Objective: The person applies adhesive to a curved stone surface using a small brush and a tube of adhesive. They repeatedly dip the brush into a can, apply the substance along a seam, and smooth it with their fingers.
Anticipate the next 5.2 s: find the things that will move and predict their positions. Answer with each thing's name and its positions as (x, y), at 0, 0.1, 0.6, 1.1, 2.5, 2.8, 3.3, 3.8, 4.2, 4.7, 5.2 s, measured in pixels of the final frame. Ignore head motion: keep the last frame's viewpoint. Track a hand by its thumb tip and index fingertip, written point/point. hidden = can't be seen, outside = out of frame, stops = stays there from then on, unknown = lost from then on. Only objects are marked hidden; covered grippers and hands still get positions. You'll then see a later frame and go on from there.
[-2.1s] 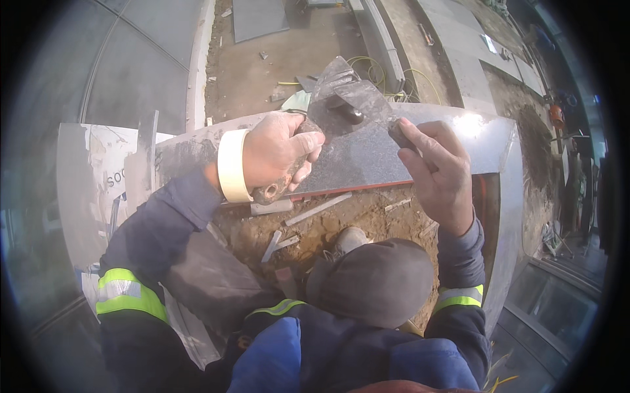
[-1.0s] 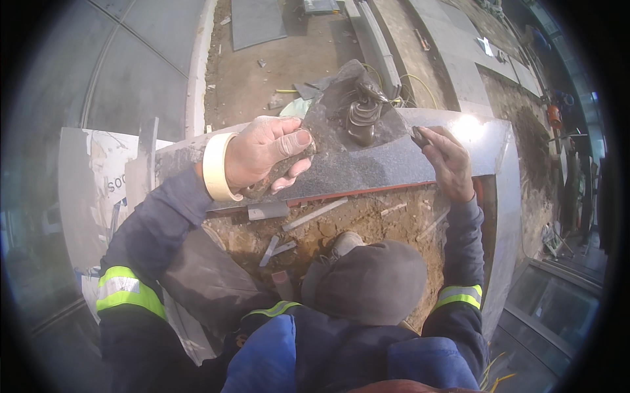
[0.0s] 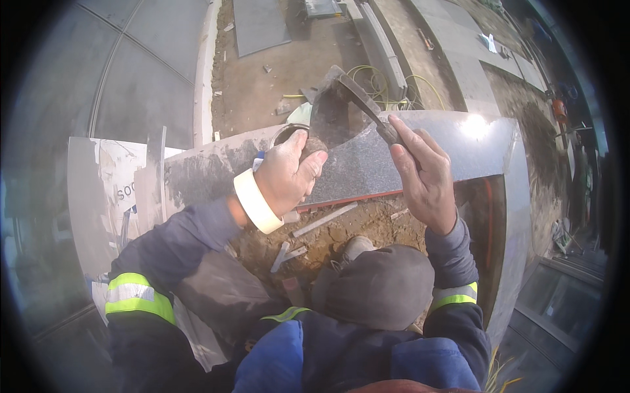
wide-bladed putty knife: (323, 134) (320, 131) (317, 138) (324, 145) (333, 140) (333, 142) (322, 123) (331, 145) (331, 148) (326, 141) (339, 147)
narrow putty knife: (374, 116) (372, 126) (365, 129) (381, 142) (408, 106) (407, 119) (404, 149) (389, 137) (393, 140) (377, 142) (405, 119)
left hand: (321, 155)/(309, 143) (322, 152)/(315, 146) (321, 157)/(314, 153) (326, 164)/(319, 165) (328, 153)/(327, 161) (323, 160)/(323, 165) (317, 149)/(307, 149) (324, 166)/(312, 171) (323, 168)/(311, 173) (323, 161)/(313, 165) (328, 156)/(330, 168)
right hand: (388, 148)/(387, 119) (390, 161)/(388, 129) (395, 159)/(386, 128) (403, 168)/(390, 139) (430, 134)/(422, 105) (427, 142)/(421, 117) (433, 163)/(408, 156) (413, 167)/(405, 134) (411, 172)/(398, 141) (412, 177)/(395, 145) (427, 144)/(417, 118)

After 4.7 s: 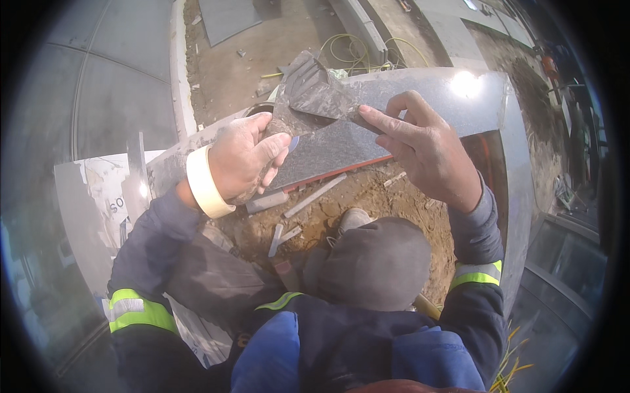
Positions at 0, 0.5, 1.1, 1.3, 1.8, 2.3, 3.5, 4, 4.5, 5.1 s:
wide-bladed putty knife: (291, 116) (304, 120) (317, 123) (327, 120) (278, 77) (274, 73) (309, 112) (298, 94) (302, 105) (311, 111)
narrow putty knife: (348, 108) (378, 79) (385, 72) (376, 57) (395, 113) (325, 107) (398, 68) (381, 87) (363, 102) (395, 77)
left hand: (290, 137)/(282, 143) (291, 132)/(299, 144) (296, 123)/(318, 137) (308, 123)/(328, 141) (283, 93)/(278, 106) (286, 97)/(281, 103) (294, 121)/(306, 130) (301, 106)/(297, 126) (305, 118)/(296, 137) (303, 121)/(308, 130)
right hand: (394, 142)/(368, 108) (407, 103)/(392, 76) (410, 97)/(383, 70) (375, 117)/(354, 88) (420, 132)/(390, 119) (352, 127)/(329, 137) (422, 88)/(406, 57) (419, 124)/(405, 89) (399, 127)/(376, 95) (426, 113)/(414, 75)

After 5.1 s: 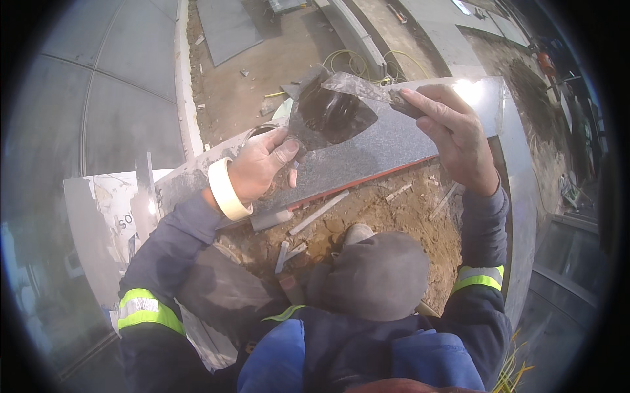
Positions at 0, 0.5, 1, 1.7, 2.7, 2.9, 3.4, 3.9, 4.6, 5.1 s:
wide-bladed putty knife: (307, 133) (315, 146) (308, 124) (300, 116) (277, 102) (256, 104) (204, 89) (216, 92) stops
narrow putty knife: (382, 95) (382, 101) (408, 96) (416, 113) (407, 134) (476, 149) (489, 150) (489, 147) (484, 149) (484, 154)
left hand: (299, 142)/(305, 150) (301, 151)/(311, 155) (311, 139)/(313, 143) (298, 141)/(270, 104) (284, 132)/(269, 120) (262, 127)/(253, 121) (214, 107)/(207, 107) (223, 108)/(215, 109) stops
right hand: (415, 127)/(400, 92) (405, 126)/(389, 97) (425, 122)/(402, 90) (425, 143)/(428, 113) (427, 161)/(427, 131) (475, 162)/(471, 145) (488, 156)/(490, 151) (487, 154)/(489, 150) (480, 158)/(483, 154) (481, 160)/(484, 155)

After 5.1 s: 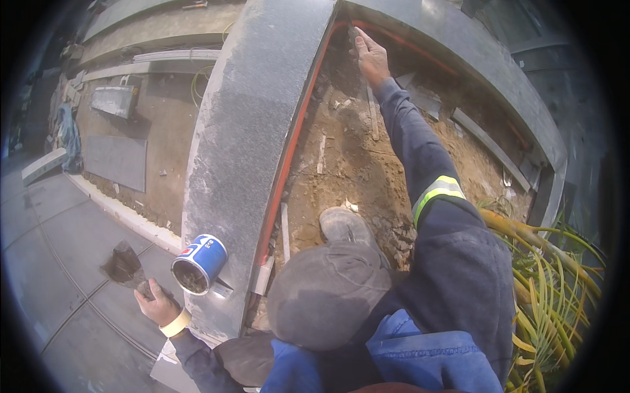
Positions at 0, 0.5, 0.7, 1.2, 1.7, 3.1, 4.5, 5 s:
wide-bladed putty knife: (136, 278) (135, 281) (134, 281) (134, 282) (133, 281) (133, 288) (127, 286) (127, 290)
narrow putty knife: (351, 29) (340, 42) (340, 51) (331, 57) (328, 56) (329, 39) (332, 70) (353, 65)
left hand: (149, 279)/(148, 282) (148, 281)/(147, 284) (149, 282)/(148, 285) (148, 284)/(147, 286) (148, 282)/(147, 285) (149, 290)/(147, 292) (142, 285)/(141, 287) (141, 289)/(141, 291)
right hand: (355, 39)/(353, 30) (343, 54)/(345, 44) (346, 62)/(348, 50) (333, 73)/(338, 61) (326, 72)/(332, 59) (338, 49)/(338, 44) (342, 86)/(339, 72) (358, 79)/(356, 65)

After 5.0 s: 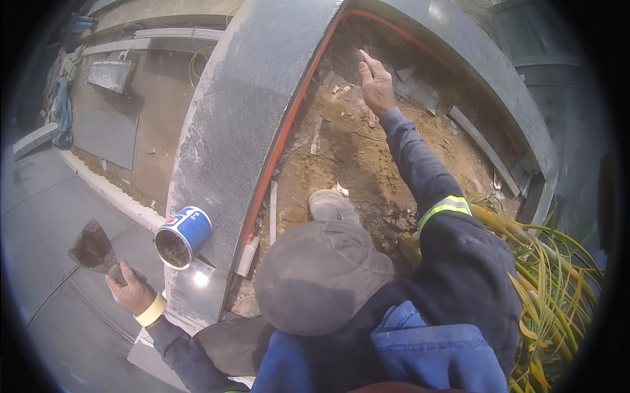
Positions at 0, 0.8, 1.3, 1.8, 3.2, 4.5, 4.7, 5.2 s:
narrow putty knife: (356, 51) (336, 70) (343, 13) (294, 78) (344, 75) (302, 117) (346, 72) (328, 58)
right hand: (359, 65)/(359, 51) (344, 85)/(346, 71) (353, 16)/(358, 15) (311, 81)/(312, 69) (345, 86)/(345, 73) (303, 133)/(309, 116) (350, 93)/(354, 79) (333, 72)/(338, 65)

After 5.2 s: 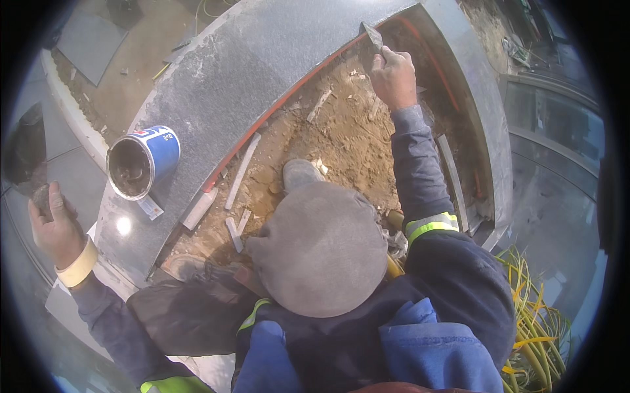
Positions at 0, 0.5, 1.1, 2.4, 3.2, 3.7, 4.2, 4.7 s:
wide-bladed putty knife: (35, 180) (35, 182) (34, 179) (32, 186) (37, 179) (36, 183) (41, 175) (45, 171)
narrow putty knife: (377, 42) (375, 39) (352, 51) (333, 62) (299, 87) (292, 97) (352, 44) (373, 22)
right hand: (376, 56)/(380, 53) (380, 69)/(385, 51) (345, 68)/(356, 56) (324, 79)/(334, 66) (290, 103)/(305, 90) (288, 110)/(304, 96) (375, 42)/(356, 28) (421, 11)/outside

